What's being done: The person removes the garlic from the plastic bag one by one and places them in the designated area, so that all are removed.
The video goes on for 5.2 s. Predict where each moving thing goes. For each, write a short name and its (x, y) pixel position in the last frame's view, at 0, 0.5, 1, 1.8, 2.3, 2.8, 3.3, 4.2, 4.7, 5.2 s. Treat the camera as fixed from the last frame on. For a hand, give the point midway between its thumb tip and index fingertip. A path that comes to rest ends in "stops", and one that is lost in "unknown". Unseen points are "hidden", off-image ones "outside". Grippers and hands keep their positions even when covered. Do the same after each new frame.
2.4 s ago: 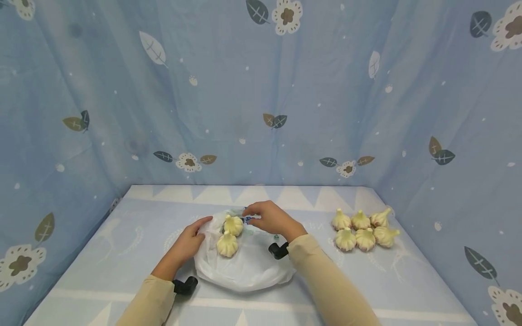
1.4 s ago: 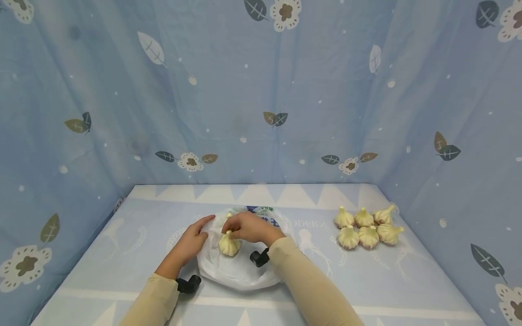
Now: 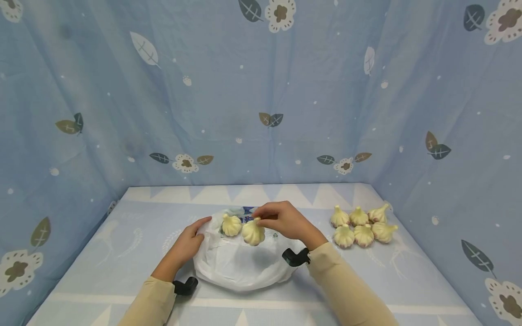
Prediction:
pale garlic bulb: (253, 234) (282, 229) (307, 232) (341, 240) (354, 249) (360, 253) stops
right hand: (252, 221) (282, 219) (310, 222) (343, 230) (354, 238) (359, 241) (362, 245) (345, 230) (312, 220) (282, 210)

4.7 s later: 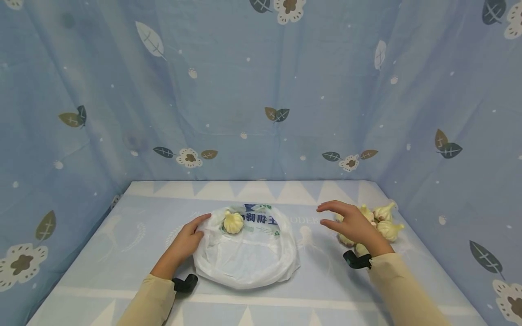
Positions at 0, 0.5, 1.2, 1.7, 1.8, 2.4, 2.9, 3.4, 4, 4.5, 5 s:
pale garlic bulb: (233, 222) (233, 222) (233, 222) (233, 222) (233, 222) (233, 222) (234, 223) (243, 221) (258, 220) (283, 221) (306, 226)
right hand: (317, 218) (287, 208) (258, 202) (237, 205) (234, 206) (222, 213) (223, 214) (233, 209) (253, 208) (280, 209) (305, 214)

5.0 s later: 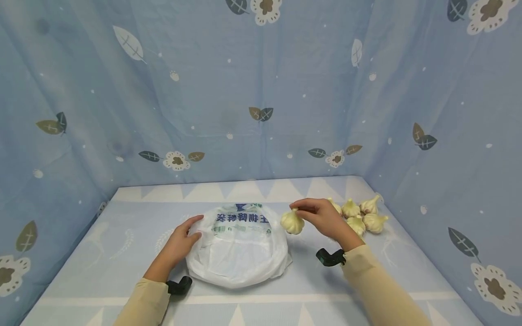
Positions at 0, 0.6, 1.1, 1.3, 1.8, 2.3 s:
pale garlic bulb: (292, 222) (315, 230) (330, 241) (332, 243) (339, 246) (345, 245)
right hand: (291, 211) (313, 219) (326, 229) (329, 233) (337, 235) (341, 235)

